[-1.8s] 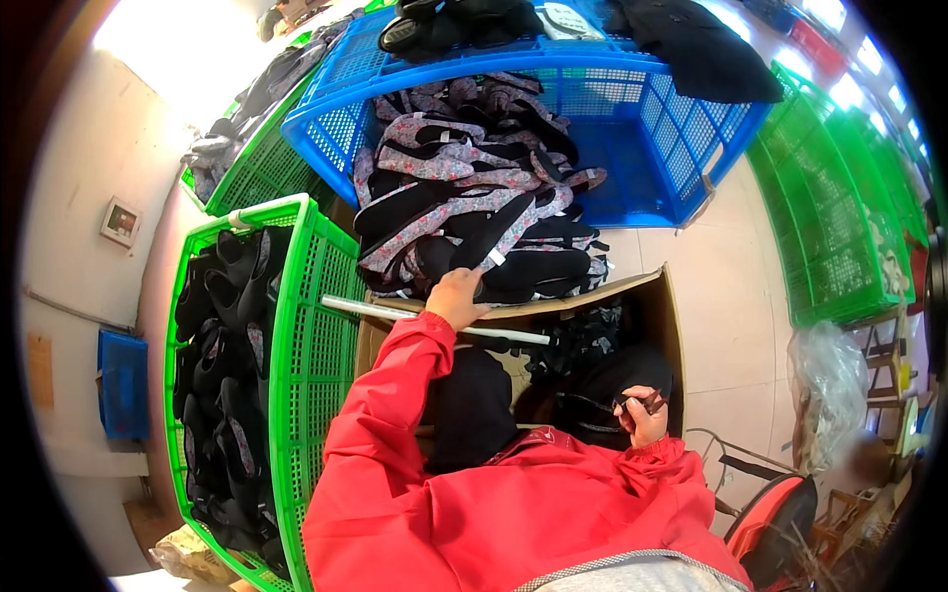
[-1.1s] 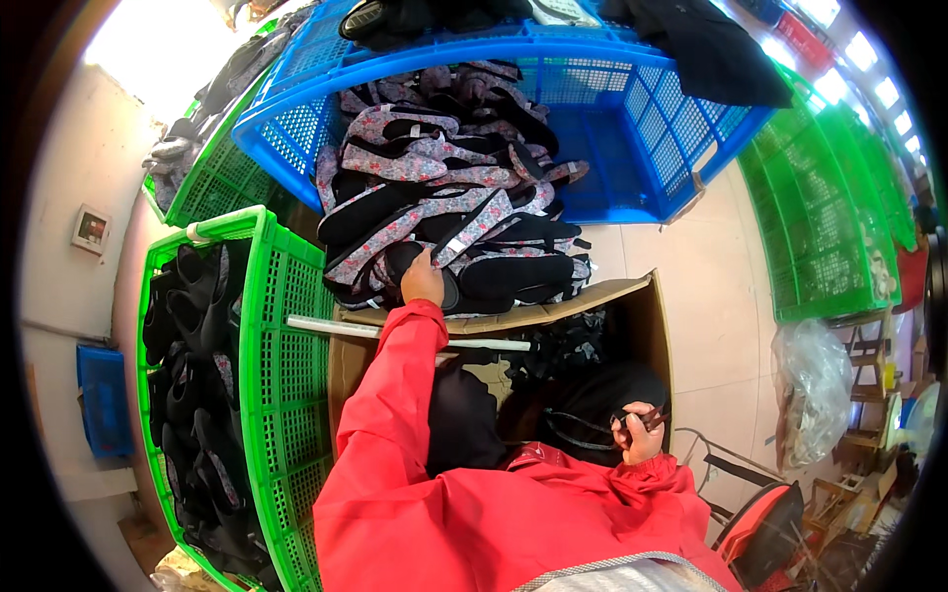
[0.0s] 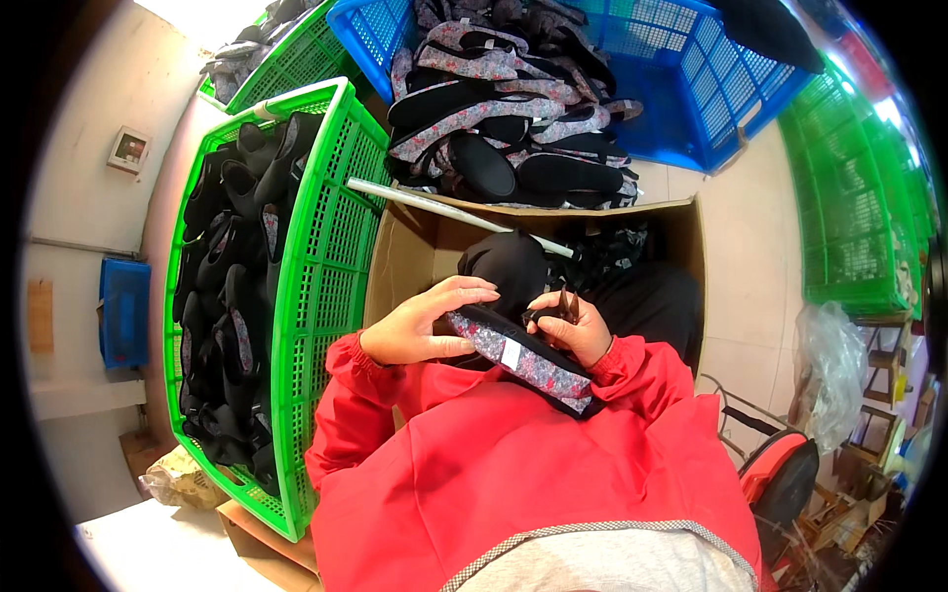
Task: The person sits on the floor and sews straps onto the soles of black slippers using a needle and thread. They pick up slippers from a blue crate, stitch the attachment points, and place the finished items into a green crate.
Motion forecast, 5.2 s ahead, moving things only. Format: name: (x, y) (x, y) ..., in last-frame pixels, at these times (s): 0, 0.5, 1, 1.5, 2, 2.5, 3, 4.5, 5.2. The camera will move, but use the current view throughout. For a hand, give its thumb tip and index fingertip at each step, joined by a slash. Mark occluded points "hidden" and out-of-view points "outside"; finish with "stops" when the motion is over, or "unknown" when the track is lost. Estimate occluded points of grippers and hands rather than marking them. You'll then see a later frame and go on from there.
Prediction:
floral slipper with black sole: (521, 361) (537, 367) (539, 368) (534, 360) (527, 350) (523, 345) (528, 348) (535, 342) (534, 340)
small dark thread snips: (563, 309) (561, 313) (567, 309) (558, 308) (540, 292) (568, 285) (573, 283) (544, 297) (533, 290)
left hand: (476, 348)/(496, 303) (498, 338)/(510, 320) (522, 316)/(520, 312) (524, 294)/(521, 295) (519, 268)/(520, 271) (498, 255)/(503, 250) (506, 301)/(507, 291) (508, 280)/(501, 279) (505, 274)/(501, 280)
right hand: (541, 320)/(533, 307) (541, 322)/(532, 312) (545, 316)/(537, 309) (537, 324)/(527, 308) (514, 306)/(510, 299) (540, 289)/(538, 293) (540, 285)/(534, 292) (541, 312)/(530, 295) (531, 304)/(521, 289)

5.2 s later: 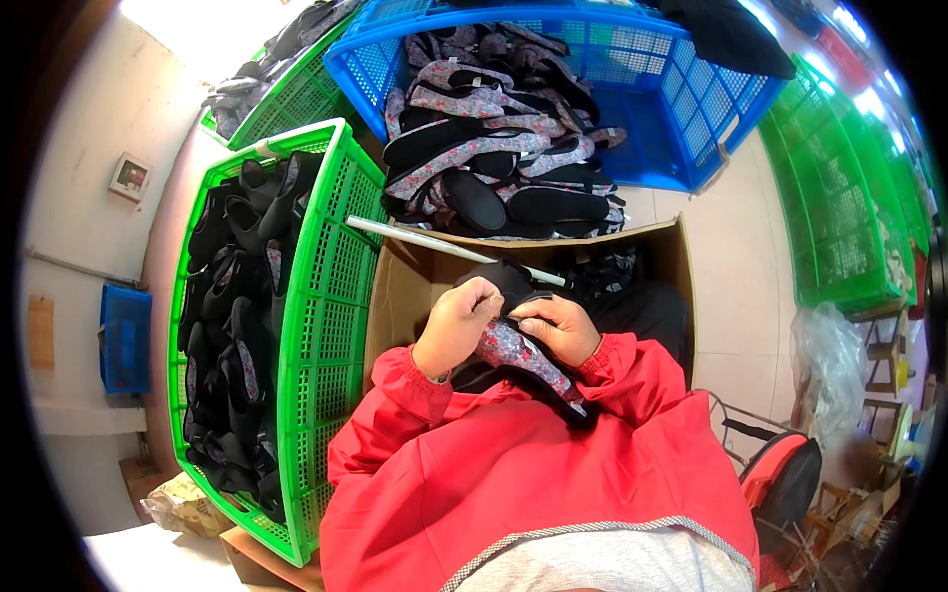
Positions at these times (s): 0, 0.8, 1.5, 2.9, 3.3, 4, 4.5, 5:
left hand: (498, 301)/(494, 307) (491, 285)/(494, 295) (482, 287)/(484, 295) (486, 323)/(488, 314) (492, 313)/(491, 312) (486, 323)/(487, 318) (488, 313)/(485, 313) (491, 302)/(487, 302)

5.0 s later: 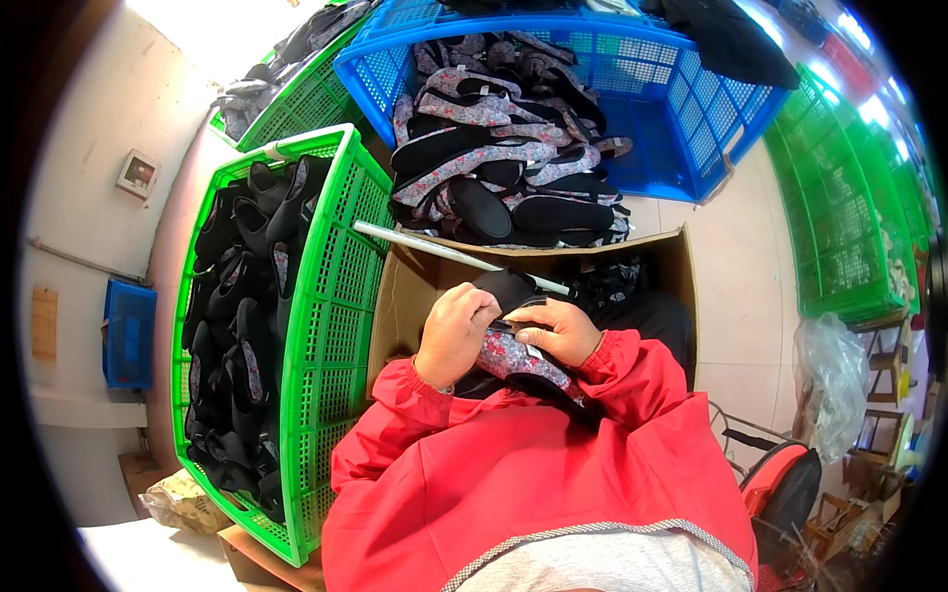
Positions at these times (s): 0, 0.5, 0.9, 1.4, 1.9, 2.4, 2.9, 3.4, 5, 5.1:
floral slipper with black sole: (524, 364) (524, 360) (522, 360) (524, 359) (529, 363) (546, 356) (542, 351) stops
small dark thread snips: (515, 323) (513, 320) (510, 315) (527, 314) (527, 317) (549, 315) (549, 313) (543, 313) stops
left hand: (495, 309)/(491, 309) (495, 306)/(490, 305) (495, 305)/(491, 304) (494, 318)/(492, 314) (503, 334)/(506, 326) (544, 308)/(539, 307) (529, 295)/(524, 297) stops
right hand: (519, 339)/(510, 320) (517, 336)/(508, 317) (513, 326)/(508, 314) (531, 317)/(521, 307) (530, 318)/(519, 311) (552, 319)/(540, 313) (551, 323)/(543, 308) (546, 329)/(540, 311) stops

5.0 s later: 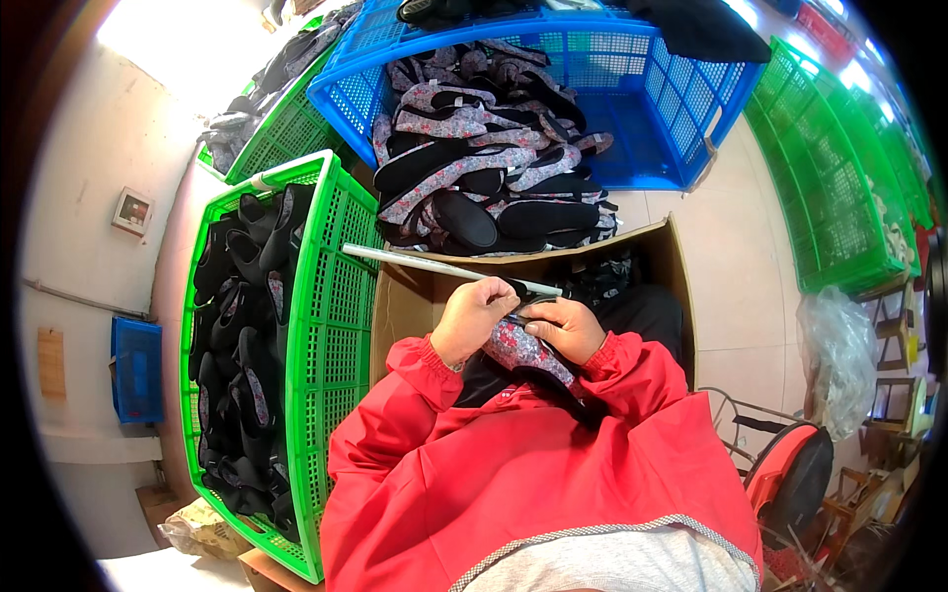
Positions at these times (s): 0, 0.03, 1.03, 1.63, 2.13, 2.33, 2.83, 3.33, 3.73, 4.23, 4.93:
floral slipper with black sole: (529, 355) (529, 355) (529, 354) (533, 364) (533, 363) (536, 366) (533, 368) (533, 368) (528, 364) (522, 355) (489, 325)
small dark thread snips: (523, 317) (523, 317) (523, 317) (538, 325) (548, 335) (545, 336) (541, 339) (542, 336) (543, 325) (539, 292) (587, 296)
left hand: (513, 298)/(511, 304) (513, 299)/(511, 304) (512, 300)/(511, 305) (551, 283)/(552, 279) (519, 296)/(520, 286) (508, 335)/(505, 319) (505, 357)/(497, 326) (505, 359)/(499, 328) (508, 359)/(492, 316) (499, 349)/(489, 317) (417, 343)/(420, 328)
right hand: (528, 331)/(522, 316) (529, 331)/(522, 317) (531, 329)/(524, 317) (543, 336)/(531, 324) (550, 347)/(539, 329) (545, 352)/(535, 332) (541, 350)/(529, 337) (546, 339)/(534, 333) (549, 333)/(539, 317) (521, 307)/(525, 310) (586, 289)/(567, 294)

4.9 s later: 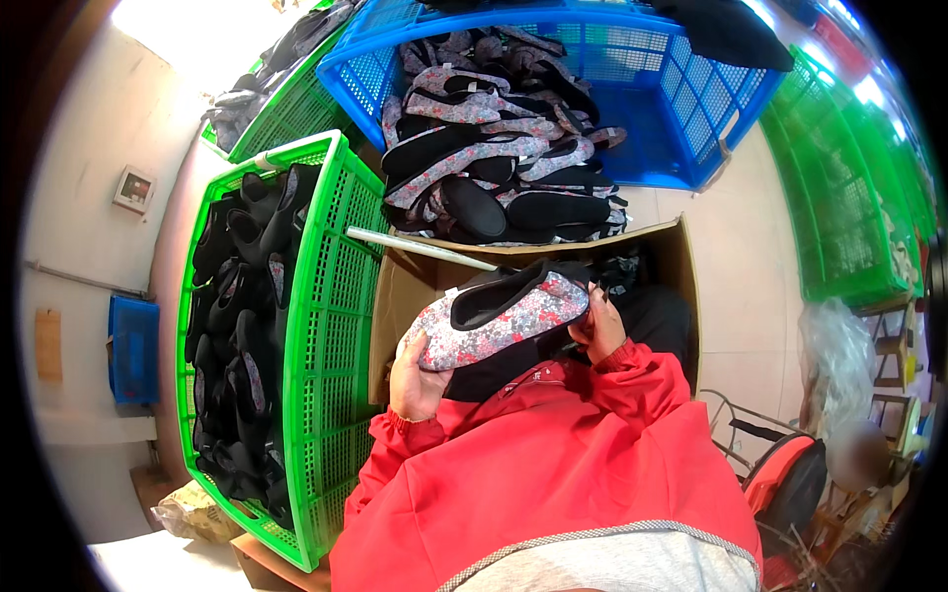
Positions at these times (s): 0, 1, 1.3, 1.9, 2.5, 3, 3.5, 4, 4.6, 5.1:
floral slipper with black sole: (496, 318) (497, 308) (507, 354) (507, 385) (522, 389) (514, 392) (520, 391) (523, 384) stops
small dark thread snips: (597, 293) (596, 304) (604, 307) (570, 356) (565, 343) (563, 341) (564, 340) (560, 330) (530, 352) (525, 357)
left hand: (421, 334)/(424, 319) (403, 328)/(423, 325) (436, 351)/(442, 344) (492, 389)/(487, 349) (507, 380)/(503, 375) (458, 339)/(457, 335) (504, 376)/(502, 368) (501, 358)/(496, 357) stops
right hand: (596, 286)/(576, 290) (599, 286)/(581, 297) (588, 304)/(590, 319) (569, 376)/(550, 365) (552, 360)/(540, 355) (550, 356)/(540, 355) (550, 354)/(541, 354) (549, 341)/(536, 343) (537, 361)/(525, 346) (534, 367)/(522, 356)

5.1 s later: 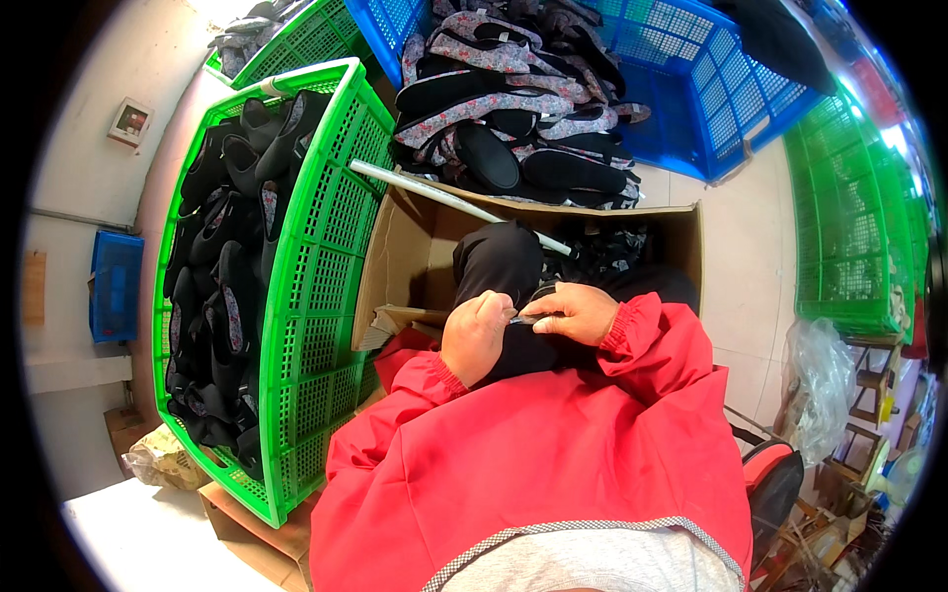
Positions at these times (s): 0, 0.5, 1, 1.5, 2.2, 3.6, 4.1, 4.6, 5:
floral slipper with black sole: (524, 340) (524, 341) (524, 340) (525, 341) (559, 334) (535, 340) (507, 349) (491, 356) (496, 360)
small dark thread snips: (532, 317) (528, 317) (528, 315) (527, 316) (648, 293) (622, 316) (601, 312) (579, 300) (580, 295)
left hand: (509, 312)/(506, 310) (509, 311)/(506, 309) (509, 310)/(506, 308) (510, 310)/(507, 308) (489, 326)/(486, 322) (550, 255)/(552, 248) (552, 302)/(558, 295) (558, 319)/(552, 315) (561, 301)/(551, 300)
right hand: (540, 329)/(528, 315) (532, 330)/(520, 318) (532, 327)/(521, 316) (532, 327)/(522, 316) (628, 306)/(625, 295) (602, 329)/(600, 295) (580, 333)/(579, 300) (553, 326)/(554, 295) (563, 309)/(556, 292)

